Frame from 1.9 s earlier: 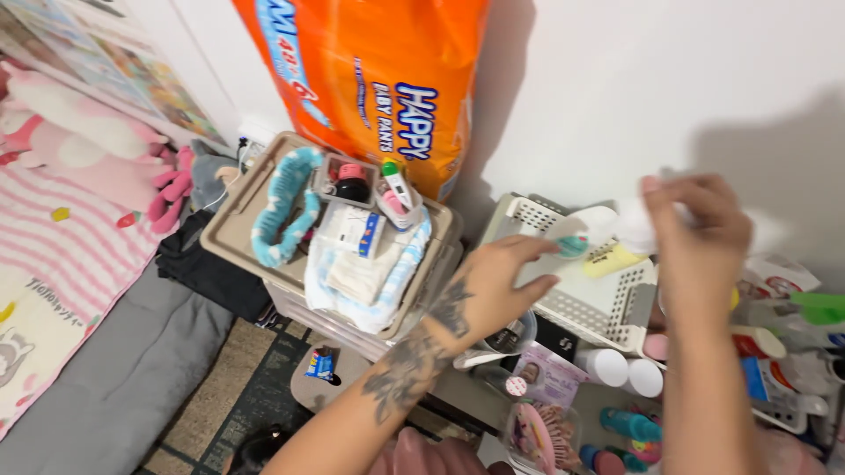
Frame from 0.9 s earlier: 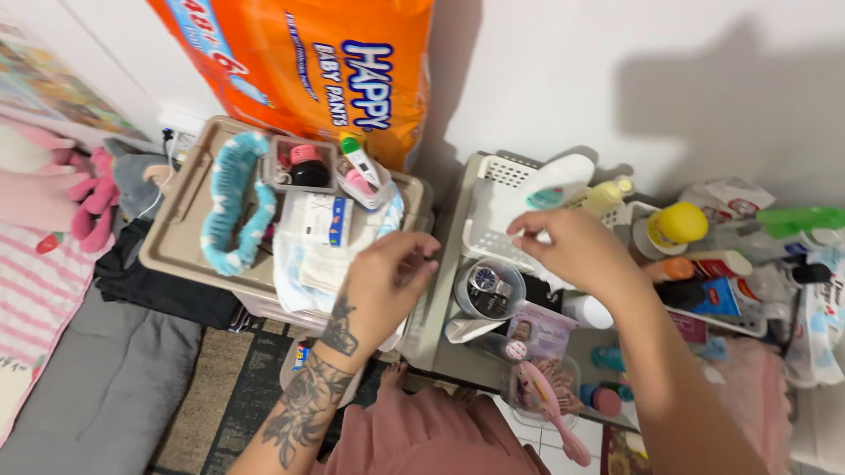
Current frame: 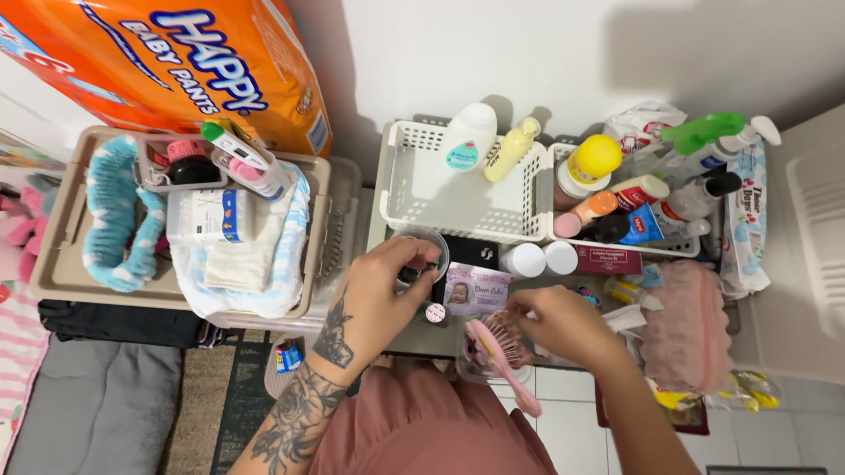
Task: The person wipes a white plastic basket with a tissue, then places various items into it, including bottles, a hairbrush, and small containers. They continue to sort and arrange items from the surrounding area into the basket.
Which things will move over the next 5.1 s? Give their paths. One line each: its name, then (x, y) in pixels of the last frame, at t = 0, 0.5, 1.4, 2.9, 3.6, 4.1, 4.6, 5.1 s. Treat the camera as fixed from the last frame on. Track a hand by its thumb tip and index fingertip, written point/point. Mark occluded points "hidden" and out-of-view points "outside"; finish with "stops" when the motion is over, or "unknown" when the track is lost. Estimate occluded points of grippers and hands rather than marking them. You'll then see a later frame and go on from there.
crumpled white tissue: (487, 208) (506, 199) (460, 222) (544, 233) (535, 226) (534, 163) (532, 164) (497, 109)
clear tub with pink hairbrush and hair ties: (495, 346) (440, 174) (420, 173) (420, 145) (403, 147) stops
pale yellow pump bottle: (511, 150) (511, 150) (511, 150) (511, 150) (461, 212) (503, 157) (502, 154) (495, 144)
white bottle with teal label: (467, 139) (467, 139) (467, 139) (467, 139) (483, 145) (481, 144) (480, 141) (461, 135)
left hand: (433, 279)/(435, 259) (388, 201)/(393, 158) (412, 204)/(398, 170) (417, 172)/(424, 118) (467, 152)/(488, 116) (469, 146)/(487, 116) (471, 148)/(487, 110) (416, 169)/(412, 139)
right hand: (520, 320)/(510, 316) (476, 164)/(471, 161) (439, 189)/(453, 196) (510, 212)/(519, 194) (499, 214)/(492, 201) (508, 140)/(526, 131) (505, 137)/(531, 118) (482, 107)/(468, 94)

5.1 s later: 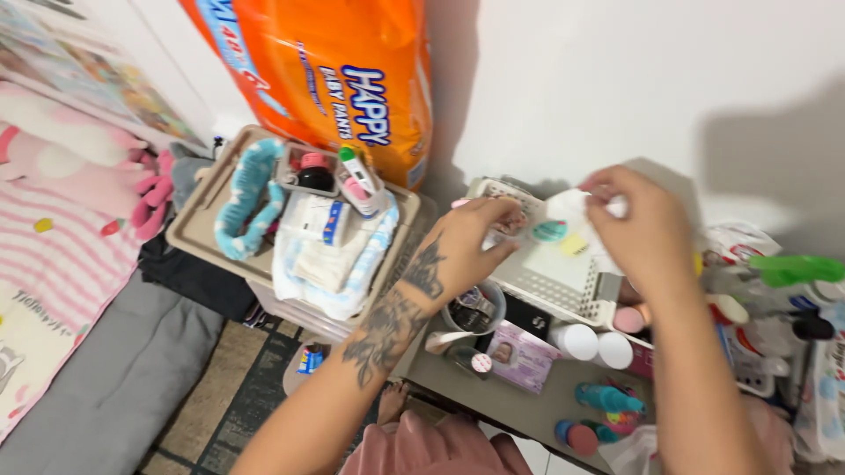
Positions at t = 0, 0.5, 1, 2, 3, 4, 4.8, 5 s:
crumpled white tissue: (607, 211) (400, 230) (436, 227) (651, 339) (573, 325) (518, 321) (524, 308) (524, 309)
small clear box with pink and black items: (310, 169) (310, 169) (328, 174) (525, 280) (492, 280) (484, 272) (487, 266) (487, 266)
clear cup with green-capped thermometer and small items: (359, 183) (358, 181) (401, 175) (627, 273) (561, 283) (567, 266) (585, 261) (585, 261)
left hand: (516, 243)/(521, 216) (364, 248)/(358, 230) (308, 170)/(298, 178) (511, 261)/(494, 270) (475, 268)/(462, 275) (460, 258)/(456, 266) (477, 236)/(483, 234) (500, 253)/(504, 256)
right hand: (593, 205)/(583, 190) (354, 203)/(389, 184) (403, 195)/(427, 188) (626, 294)/(638, 299) (557, 301)/(568, 283) (504, 283)/(507, 272) (522, 270)/(515, 257) (525, 269)/(524, 254)

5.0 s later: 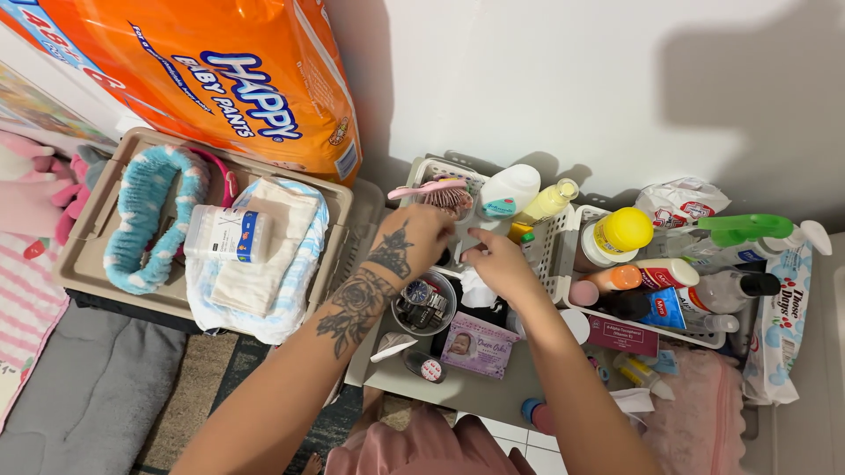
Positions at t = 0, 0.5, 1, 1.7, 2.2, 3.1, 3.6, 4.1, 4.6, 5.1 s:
crumpled white tissue: (477, 289) (561, 308) (551, 304) (550, 306) (547, 305) (522, 301) (520, 298) (523, 304) (524, 304) (524, 347)
clear cup with green-capped thermometer and small items: (520, 235) (520, 235) (521, 254) (520, 255) (519, 256) (482, 258) (477, 263) (477, 264) (482, 259) (473, 275)
left hand: (444, 234)/(449, 237) (459, 256)/(452, 250) (472, 264)/(470, 267) (479, 257)/(470, 257) (471, 256)/(465, 260) (455, 258)/(449, 251) (450, 252)/(450, 253) (447, 254)/(459, 244) (452, 255)/(460, 236) (405, 291)/(410, 269)
right hand: (471, 248)/(472, 230) (546, 264)/(542, 261) (528, 273)/(536, 252) (526, 275)/(533, 255) (525, 275)/(533, 253) (495, 276)/(496, 251) (503, 273)/(496, 257) (505, 276)/(498, 262) (503, 270)/(499, 253) (497, 319)/(489, 291)

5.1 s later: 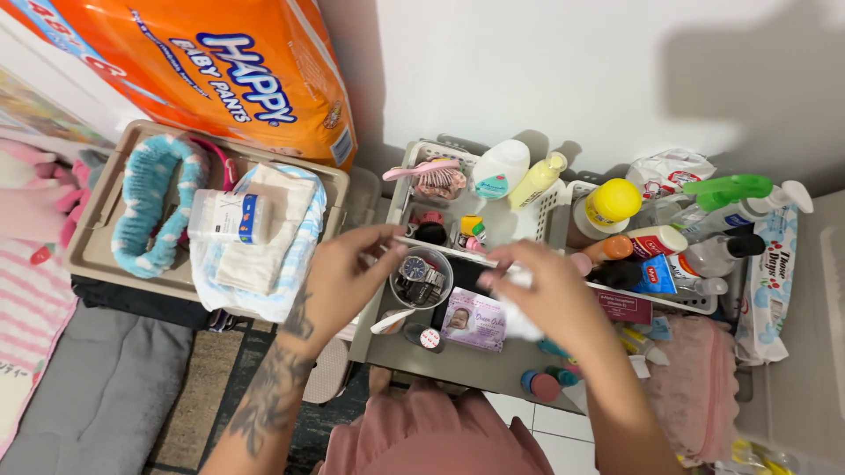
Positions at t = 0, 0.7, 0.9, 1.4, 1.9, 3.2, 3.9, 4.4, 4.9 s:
crumpled white tissue: (518, 306) (412, 361) (415, 364) (538, 316) (606, 273) (528, 266) (546, 215) (574, 339) (596, 227)
clear bottle of green oil: (424, 335) (454, 346) (464, 350) (492, 361) (531, 353) (492, 342) (506, 309) (519, 324) (547, 214)
left hand: (401, 255)/(404, 235) (369, 359)/(380, 318) (370, 363)/(384, 313) (505, 424)/(494, 408) (549, 418)/(524, 421) (500, 351)/(487, 340) (527, 321)/(520, 341) (529, 360)/(485, 337) (502, 206)/(533, 168)
right hand: (490, 281)/(482, 256) (416, 364)/(405, 344) (420, 366)/(413, 356) (516, 313)/(523, 316) (609, 229)/(596, 245) (494, 302)/(500, 304) (556, 221)/(521, 238) (558, 258)/(538, 301) (577, 190)/(583, 180)

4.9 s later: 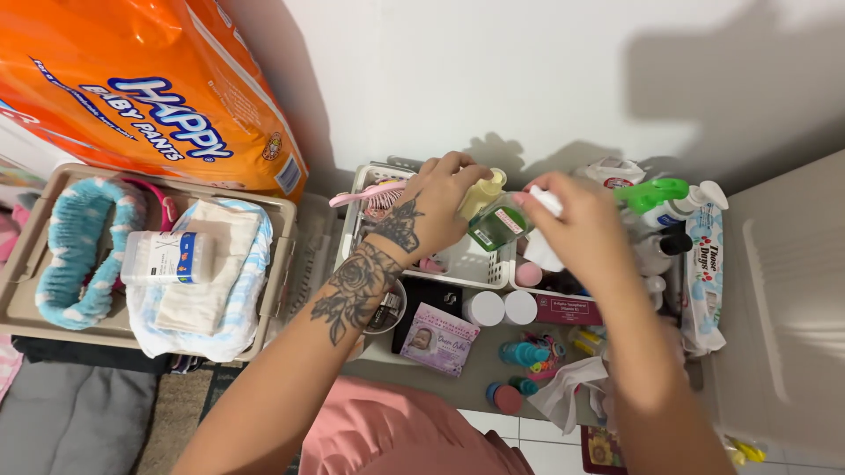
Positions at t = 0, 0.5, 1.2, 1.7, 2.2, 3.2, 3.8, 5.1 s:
crumpled white tissue: (544, 232) (499, 219) (506, 205) (344, 342) (506, 213) (548, 241) (551, 352) (473, 242)
clear bottle of green oil: (502, 223) (476, 221) (486, 214) stops
white Cetaphil tube: (359, 346) (359, 346) (359, 346) (344, 347) (468, 190) (466, 201) stops
small teal bottle: (524, 354) (524, 354) (524, 354) (524, 354) (524, 354) (524, 354) (525, 347) (462, 240)
left hand: (459, 217)/(485, 179) (441, 215)/(459, 185) (350, 255)/(361, 215) (311, 321)/(328, 291) (464, 206)/(468, 189) (462, 200)/(471, 176) (509, 363)/(518, 343) (454, 254)/(463, 218)
right hand: (523, 198)/(529, 189) (487, 215)/(488, 196) (486, 210)/(498, 191) (355, 347)/(344, 338) (485, 197)/(480, 178) (529, 225)/(521, 209) (542, 355)/(539, 337) (484, 254)/(474, 233)

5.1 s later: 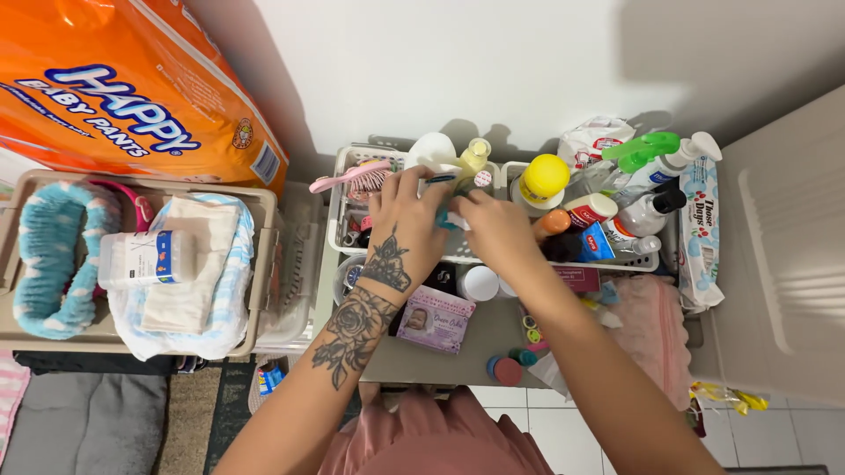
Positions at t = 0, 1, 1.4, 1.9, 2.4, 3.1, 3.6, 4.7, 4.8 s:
crumpled white tissue: (458, 220) (534, 359) (577, 295) (468, 227) (590, 251) (612, 318) (670, 309) (467, 232) (460, 234)
small blue jar with pink lid: hidden hidden (479, 258) hidden hidden (462, 237) (462, 237) hidden hidden
tiny green bottle with teal cap: (523, 356) (533, 303) (538, 275) hidden hidden (464, 216) (464, 216) hidden hidden
small yellow and white bottle: (594, 310) (594, 310) hidden hidden hidden hidden (631, 282) (451, 238) (452, 244)
small light blue packet: (606, 293) (606, 293) (606, 293) (606, 293) hidden hidden hidden (428, 228) (429, 226)
left hand: (438, 234)/(444, 196) (504, 392)/(499, 361) (479, 283)/(481, 252) (450, 248)/(446, 237) (452, 240)/(448, 237) (601, 295)/(620, 287) (591, 275)/(605, 276) (419, 197)/(424, 197) (421, 197)/(424, 198)
right hand: (471, 232)/(458, 211) (530, 368)/(522, 348) (567, 297)/(549, 270) (486, 229)/(468, 215) (583, 251)/(576, 238) (602, 320)/(608, 305) (655, 304)/(655, 276) (472, 242)/(463, 219) (472, 245)/(464, 221)

